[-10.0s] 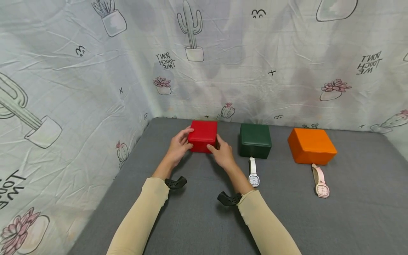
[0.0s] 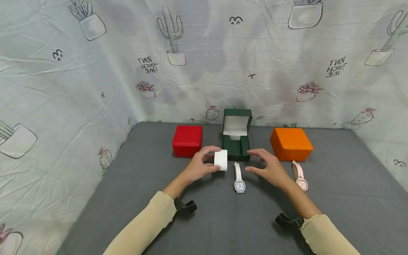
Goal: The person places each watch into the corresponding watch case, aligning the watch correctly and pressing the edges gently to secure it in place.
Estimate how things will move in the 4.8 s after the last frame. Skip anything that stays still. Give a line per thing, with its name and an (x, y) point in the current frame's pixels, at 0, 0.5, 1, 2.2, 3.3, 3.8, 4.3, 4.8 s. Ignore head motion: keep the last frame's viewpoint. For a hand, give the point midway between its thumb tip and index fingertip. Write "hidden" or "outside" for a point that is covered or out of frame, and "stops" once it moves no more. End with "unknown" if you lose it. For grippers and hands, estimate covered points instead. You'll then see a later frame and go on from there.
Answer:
white watch cushion: (221, 160) (219, 163) (220, 165) (223, 167) (234, 157) stops
white watch: (239, 180) (239, 180) (239, 181) (242, 178) (247, 162) (246, 158) stops
left hand: (218, 159) (218, 162) (217, 164) (221, 166) (232, 155) stops
right hand: (246, 161) (239, 175) (235, 178) (238, 179) (242, 159) (242, 154) (241, 150) (241, 150)

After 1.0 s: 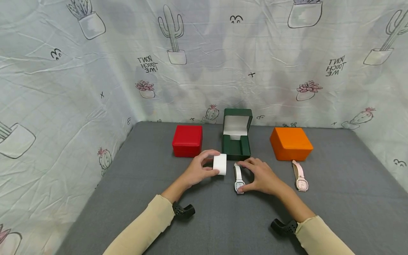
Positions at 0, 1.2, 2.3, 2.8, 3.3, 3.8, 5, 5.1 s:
white watch cushion: (220, 164) (223, 166) (234, 156) stops
white watch: (239, 181) (243, 177) (247, 161) (247, 157) stops
left hand: (217, 163) (221, 165) (232, 154) (233, 154) (232, 154) (234, 155) stops
right hand: (236, 178) (238, 178) (243, 158) (243, 153) (241, 149) (241, 149) (238, 153) (239, 152)

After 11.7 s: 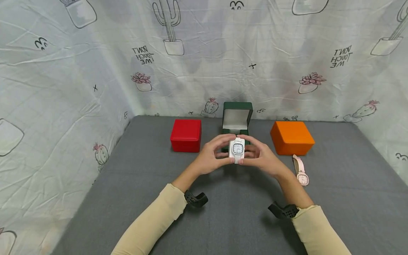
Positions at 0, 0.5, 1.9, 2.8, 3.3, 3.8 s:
white watch cushion: (237, 150) (236, 149) (236, 150) (237, 145) (238, 139) (238, 139)
white watch: (238, 149) (238, 149) (237, 148) (237, 144) (239, 138) (238, 137)
left hand: (233, 149) (233, 150) (234, 151) (234, 145) (236, 139) (236, 138)
right hand: (238, 149) (238, 148) (237, 148) (241, 143) (248, 140) (245, 142)

